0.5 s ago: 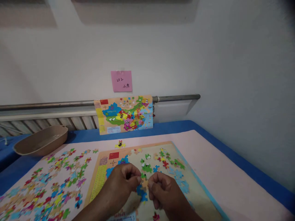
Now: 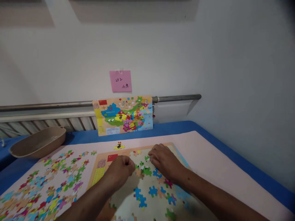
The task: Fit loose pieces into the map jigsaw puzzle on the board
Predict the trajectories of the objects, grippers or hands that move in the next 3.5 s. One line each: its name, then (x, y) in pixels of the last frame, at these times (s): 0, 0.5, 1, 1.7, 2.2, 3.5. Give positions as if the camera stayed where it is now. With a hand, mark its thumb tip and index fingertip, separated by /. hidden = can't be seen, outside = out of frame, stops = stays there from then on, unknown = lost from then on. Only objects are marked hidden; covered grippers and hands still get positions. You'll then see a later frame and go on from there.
tan and green jigsaw piece: (138, 170) (145, 160) (147, 163) stops
left hand: (132, 168)/(132, 170) (142, 156)/(141, 157) (141, 157)/(142, 158) (142, 160)/(146, 162) (139, 157)/(143, 157) (141, 159)/(145, 160)

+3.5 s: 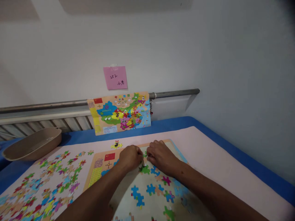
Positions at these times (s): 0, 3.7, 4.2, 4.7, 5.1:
tan and green jigsaw piece: (145, 160) hidden (136, 173) (135, 178) (136, 167)
right hand: (148, 156)/(150, 158) (145, 154)/(141, 156) (140, 171)/(139, 169) (139, 187)/(141, 190) (150, 175)/(146, 175)

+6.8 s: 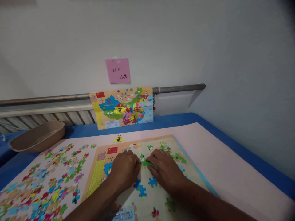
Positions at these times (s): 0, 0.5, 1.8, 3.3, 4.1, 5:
left hand: (134, 164)/(135, 169) (134, 164)/(134, 170) (133, 165)/(136, 169) (136, 163)/(138, 167) (133, 164)/(135, 172) (138, 176)/(140, 176)

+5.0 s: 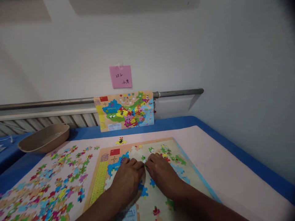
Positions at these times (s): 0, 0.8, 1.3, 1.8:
left hand: (140, 176)/(142, 176) (137, 165)/(138, 170) (130, 172)/(131, 177) (138, 164)/(137, 170)
right hand: (146, 165)/(147, 171) (152, 164)/(152, 166) stops

